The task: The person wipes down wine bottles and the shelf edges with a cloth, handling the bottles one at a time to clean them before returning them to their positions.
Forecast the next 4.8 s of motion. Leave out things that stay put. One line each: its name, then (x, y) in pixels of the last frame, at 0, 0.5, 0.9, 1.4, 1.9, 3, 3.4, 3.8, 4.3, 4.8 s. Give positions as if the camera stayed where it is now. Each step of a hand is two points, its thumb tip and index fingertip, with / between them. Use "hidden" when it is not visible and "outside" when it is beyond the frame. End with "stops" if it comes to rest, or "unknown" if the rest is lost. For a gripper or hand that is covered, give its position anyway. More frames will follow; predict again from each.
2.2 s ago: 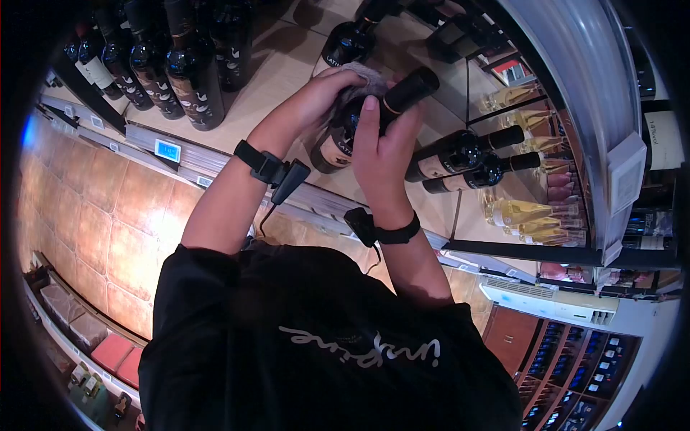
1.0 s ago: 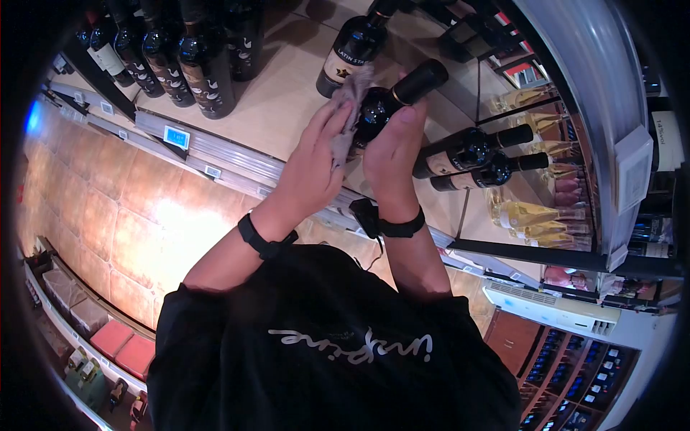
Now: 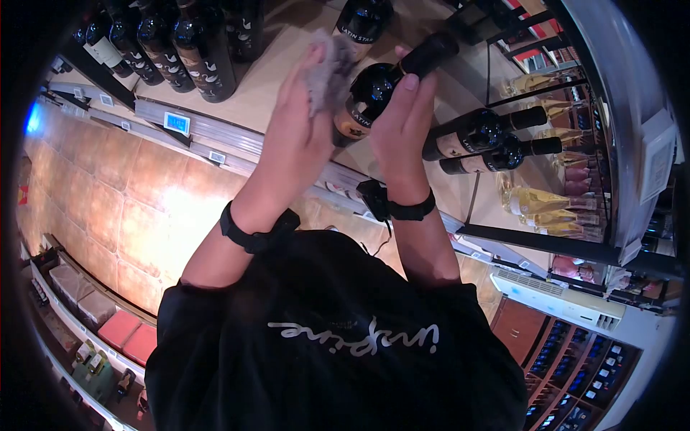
gray cleaning cloth: (330, 71) (425, 64) (384, 85) (334, 119) (315, 128) (305, 115) (307, 116) stops
dark Latin Star wine bottle: (377, 93) (398, 80) (415, 70) (387, 87) (379, 92) (416, 57) (411, 53) stops
left hand: (321, 101)/(322, 53) (402, 92)/(436, 29) (345, 114)/(390, 54) (307, 160)/(331, 114) (296, 160)/(308, 126) (286, 124)/(298, 101) (286, 125)/(298, 102) (287, 125)/(298, 102) (289, 123)/(302, 101) (288, 127)/(304, 104)
right hand: (394, 75)/(396, 71) (385, 87)/(397, 51) (385, 95)/(398, 52) (383, 83)/(405, 53) (333, 127)/(387, 96) (373, 79)/(409, 68) (372, 76)/(402, 69) (372, 70)/(397, 65) (372, 71)/(400, 66) (368, 72)/(405, 66)

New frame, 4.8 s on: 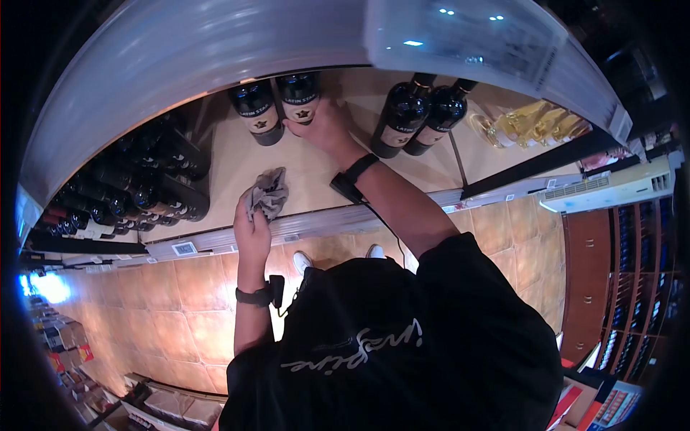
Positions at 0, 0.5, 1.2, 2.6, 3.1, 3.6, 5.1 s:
gray cleaning cloth: (268, 194) (269, 196) (428, 232) (457, 227) (433, 228) (406, 222) (351, 137)
dark Latin Star wine bottle: (402, 114) (402, 114) (402, 114) (403, 108) (353, 125) (317, 139) (325, 137)
left hand: (256, 210)/(256, 187) (253, 208)/(253, 184) (419, 277)/(425, 251) (430, 120)/(392, 84) (384, 141)/(336, 105) (350, 151)/(297, 121) (298, 118)/(314, 104)
right hand: (287, 127)/(314, 98) (328, 174)/(336, 149) (429, 232)/(419, 201) (462, 222)/(458, 204) (435, 218)/(428, 202) (416, 199)/(397, 191) (348, 159)/(348, 123)

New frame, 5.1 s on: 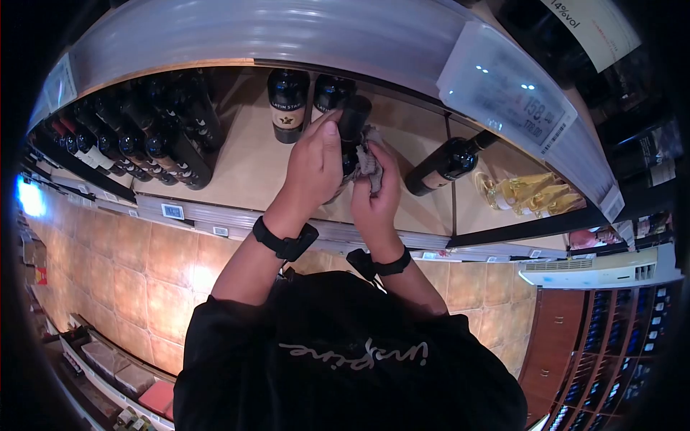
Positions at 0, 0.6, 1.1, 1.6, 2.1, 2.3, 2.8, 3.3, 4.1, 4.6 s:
gray cleaning cloth: (369, 158) (379, 171) (338, 170) (323, 166) (368, 151) (372, 139) (325, 125) (327, 124) (361, 168) (355, 182)
dark Latin Star wine bottle: (345, 151) (337, 157) (336, 150) (347, 146) (336, 158) (337, 159) (337, 157) (338, 156) (329, 157) (331, 156)
left hand: (331, 125)/(346, 118) (329, 172)/(320, 131) (343, 185)/(331, 147) (344, 184)/(341, 157) (350, 187)/(324, 147) (349, 187)/(325, 149) (347, 188)/(325, 147) (348, 188)/(325, 147) (350, 186)/(325, 149) (348, 190)/(321, 143)
right hand: (359, 177)/(370, 145) (367, 189)/(397, 163) (324, 203)/(325, 173) (314, 200)/(305, 178) (386, 137)/(366, 123) (399, 103)/(354, 105) (390, 68)/(311, 107) (391, 76)/(327, 100) (363, 168)/(356, 154) (363, 180)/(356, 171)

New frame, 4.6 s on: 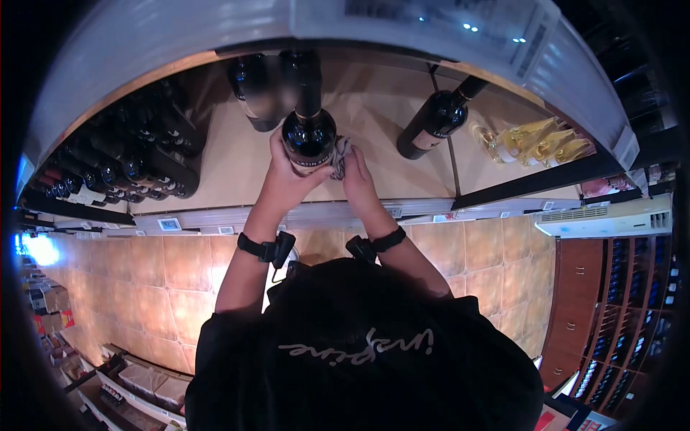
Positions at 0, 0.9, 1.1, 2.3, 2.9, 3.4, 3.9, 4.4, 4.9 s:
gray cleaning cloth: (341, 157) (335, 175) (332, 179) (336, 163) (337, 131) (328, 167) (340, 166) (322, 172) (343, 182)
dark Latin Star wine bottle: (308, 136) (312, 131) (311, 133) (319, 138) (313, 128) (325, 145) (321, 136) (318, 137) (325, 145)
left hand: (330, 167)/(292, 125) (329, 144)/(310, 108) (329, 147)/(313, 108) (329, 140)/(319, 101) (326, 136)/(321, 99) (329, 136)/(318, 101) (317, 126)/(315, 99) (307, 123)/(306, 97) (309, 122)/(312, 97)
right hand: (347, 153)/(340, 145) (349, 145)/(341, 143) (345, 158)/(341, 149) (340, 157)/(337, 147) (348, 135)/(347, 118) (341, 157)/(338, 148) (322, 186)/(345, 154) (300, 196)/(305, 180) (335, 194)/(338, 178)

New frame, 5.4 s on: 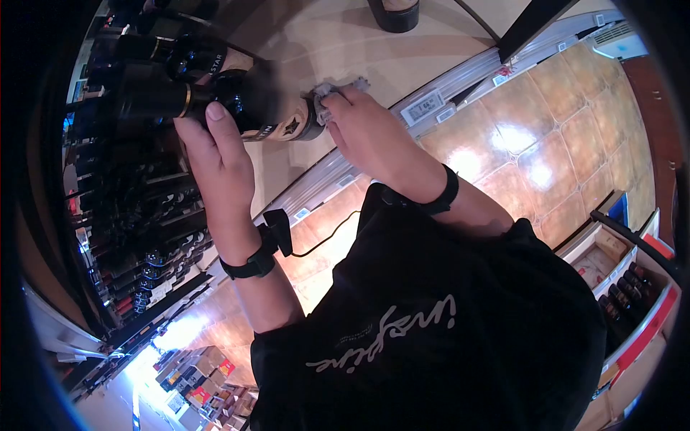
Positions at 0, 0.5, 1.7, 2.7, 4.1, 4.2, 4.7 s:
gray cleaning cloth: (334, 99) (330, 133) (221, 232) (209, 195) (232, 152) (241, 148) (255, 155)
dark Latin Star wine bottle: (248, 107) (237, 104) (234, 103) (215, 111) (215, 140) (216, 139) (222, 146)
left hand: (214, 104)/(196, 79) (213, 102)/(185, 76) (199, 242)/(209, 210) (211, 193)/(191, 177) (253, 169)/(228, 156) (261, 166)/(237, 153) (274, 174)/(252, 154)
right hand: (339, 122)/(332, 107) (333, 139)/(330, 114) (294, 157)/(290, 110) (172, 138)/(183, 54) (151, 115)/(171, 90) stops

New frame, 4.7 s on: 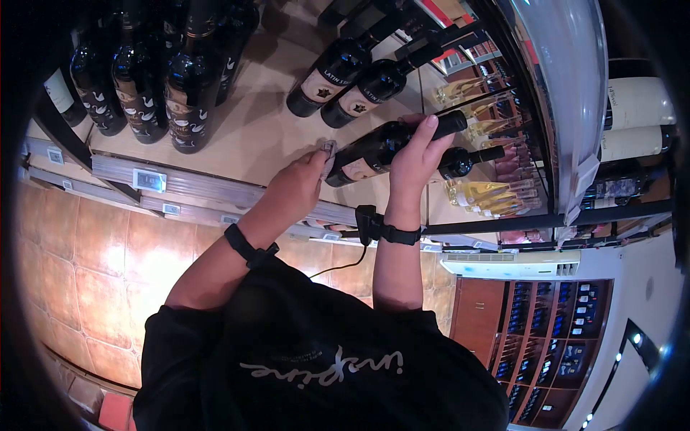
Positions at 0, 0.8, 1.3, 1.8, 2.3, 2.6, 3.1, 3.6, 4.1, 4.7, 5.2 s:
gray cleaning cloth: (327, 157) (361, 154) (327, 172) (323, 168) (322, 166) (325, 168) (328, 163) (375, 121) (480, 105) (481, 143) (477, 132)
dark Latin Star wine bottle: (381, 150) (394, 142) (382, 148) (382, 148) (385, 148) (387, 147) (394, 148) (390, 148) (390, 153) hidden hidden
left hand: (318, 179)/(325, 154) (345, 181)/(361, 151) (316, 191)/(326, 172) (318, 195)/(321, 168) (317, 187)/(318, 161) (321, 191)/(323, 157) (326, 178)/(327, 149) (371, 133)/(377, 107) (465, 112)/(478, 96) (469, 135)/(480, 124) (457, 132)/(469, 123)
right hand: (431, 117)/(425, 116) (431, 118)/(424, 119) (431, 118)/(424, 118) (430, 118)/(426, 117) (426, 119)/(429, 117) (424, 117)/(428, 118) (398, 130)/(419, 128) (382, 161)/(404, 143) (377, 163)/(399, 144) (380, 157)/(402, 140) (369, 153)/(398, 143)

